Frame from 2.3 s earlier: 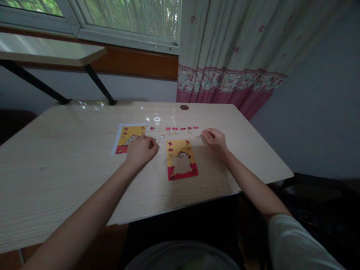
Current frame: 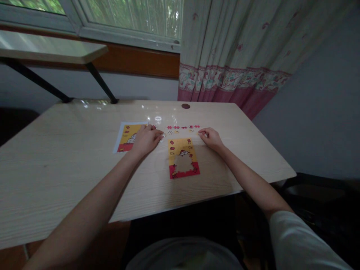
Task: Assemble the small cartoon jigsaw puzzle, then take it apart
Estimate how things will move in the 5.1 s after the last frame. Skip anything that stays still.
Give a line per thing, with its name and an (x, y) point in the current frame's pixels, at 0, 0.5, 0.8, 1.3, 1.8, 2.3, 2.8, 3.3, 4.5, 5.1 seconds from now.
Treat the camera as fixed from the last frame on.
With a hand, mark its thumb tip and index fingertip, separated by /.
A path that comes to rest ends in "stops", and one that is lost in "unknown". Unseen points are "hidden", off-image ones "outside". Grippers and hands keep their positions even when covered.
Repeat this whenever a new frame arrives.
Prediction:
white puzzle piece with black lines: (164, 135) (167, 133) (181, 143) (183, 147) (183, 157) (183, 158) (183, 157) (182, 158) (183, 157) (191, 153)
left hand: (163, 136)/(162, 133) (165, 134)/(165, 135) (180, 143)/(178, 140) (178, 146)/(178, 144) (169, 159)/(180, 159) (172, 159)/(181, 160) (172, 159)/(181, 161) (172, 159)/(181, 160) (171, 158)/(180, 158) (170, 156)/(177, 155)
right hand: (201, 134)/(199, 133) (200, 135)/(198, 134) (189, 145)/(187, 143) (187, 149)/(188, 149) (186, 157)/(188, 158) (186, 158)/(187, 158) (186, 158)/(186, 157) (186, 158)/(186, 158) (186, 157)/(188, 157) (194, 151)/(195, 152)

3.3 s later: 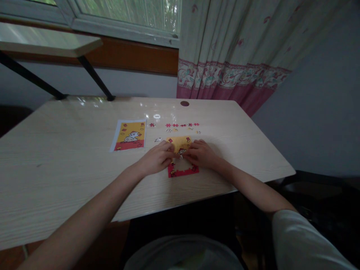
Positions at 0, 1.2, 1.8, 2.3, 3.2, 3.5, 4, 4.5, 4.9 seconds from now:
white puzzle piece with black lines: (181, 156) (181, 156) (190, 151) (186, 151) (184, 154) (189, 145) (186, 153) stops
left hand: (171, 158)/(180, 159) (170, 157)/(179, 156) (169, 155)/(176, 153) (176, 154)/(180, 153) (183, 152)/(181, 155) (174, 148)/(176, 149) (179, 160)/(186, 155) stops
right hand: (185, 156)/(185, 156) (185, 156)/(187, 155) (193, 149)/(194, 150) (191, 151)/(192, 151) (187, 155)/(184, 152) (193, 149)/(191, 144) (190, 157)/(188, 153) stops

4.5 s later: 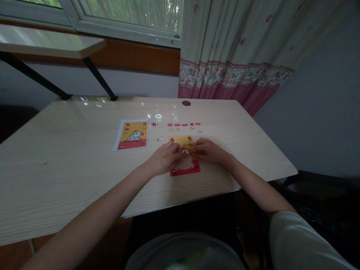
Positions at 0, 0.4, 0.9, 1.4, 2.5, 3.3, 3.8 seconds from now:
white puzzle piece with black mark: (160, 139) (160, 139) (160, 139) (160, 139) (161, 138) (163, 138) (183, 151)
left hand: (180, 159)/(188, 155) (179, 159)/(187, 155) (180, 159)/(187, 156) (178, 156)/(185, 153) (157, 139)/(156, 138) (159, 140)/(159, 140) (180, 152)/(180, 150)

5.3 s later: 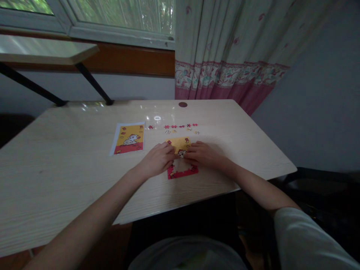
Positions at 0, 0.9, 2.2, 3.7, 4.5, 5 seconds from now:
mostly yellow puzzle piece: (174, 131) (174, 131) (174, 131) (179, 147) (176, 148) (176, 152)
left hand: (172, 160)/(179, 158) (165, 150)/(169, 146) (166, 149)/(170, 145) (176, 150)/(176, 151) (172, 148)/(174, 151) (167, 149)/(170, 150)
right hand: (186, 161)/(186, 159) (191, 152)/(187, 145) (188, 157)/(183, 153) (181, 147)/(180, 144) (180, 151)/(179, 149) (179, 154)/(179, 150)

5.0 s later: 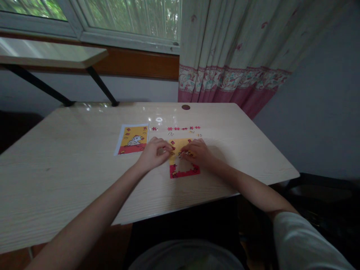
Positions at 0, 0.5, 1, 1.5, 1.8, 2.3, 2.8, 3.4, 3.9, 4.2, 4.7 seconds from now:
yellow and white puzzle piece: (200, 135) (200, 135) (200, 135) (200, 135) (199, 135) (199, 136) (200, 138) (190, 144) (183, 148) (181, 149) (182, 152)
left hand: (169, 151)/(172, 152) (169, 159)/(176, 160) (172, 162)/(176, 161) (168, 160)/(176, 161) (167, 157)/(174, 156) (167, 156)/(173, 156) (167, 155)/(172, 156) (173, 154)/(178, 153) (176, 150)/(176, 152) stops
right hand: (181, 156)/(181, 152) (181, 159)/(180, 155) (182, 161)/(182, 161) (184, 159)/(180, 158) (198, 141)/(195, 139) (202, 137)/(200, 136) (202, 140)/(202, 138) (191, 144)/(192, 143) (187, 146)/(186, 146) (185, 149)/(186, 148) (186, 153)/(186, 152)

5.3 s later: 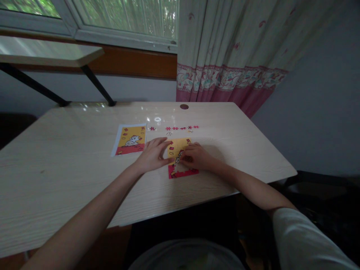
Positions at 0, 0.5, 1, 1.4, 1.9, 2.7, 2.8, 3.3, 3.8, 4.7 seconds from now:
white striped puzzle piece: (169, 133) (169, 133) (169, 133) (169, 133) (171, 135) (184, 146) (182, 147) (182, 147) (183, 156) (181, 160)
left hand: (173, 160)/(171, 143) (172, 160)/(171, 142) (172, 160)/(171, 142) (174, 160)/(171, 142) (174, 160)/(171, 142) (176, 152)/(178, 152) (179, 152)/(180, 152) (178, 150)/(179, 153) (171, 152)/(176, 151) (171, 161)/(181, 162)
right hand: (182, 161)/(184, 161) (182, 163)/(181, 163) (182, 162)/(182, 162) (178, 135)/(176, 135) (173, 137)/(173, 135) (186, 148)/(186, 145) (185, 148)/(185, 145) (186, 150)/(184, 145) (186, 159)/(185, 156) (186, 162)/(186, 160)

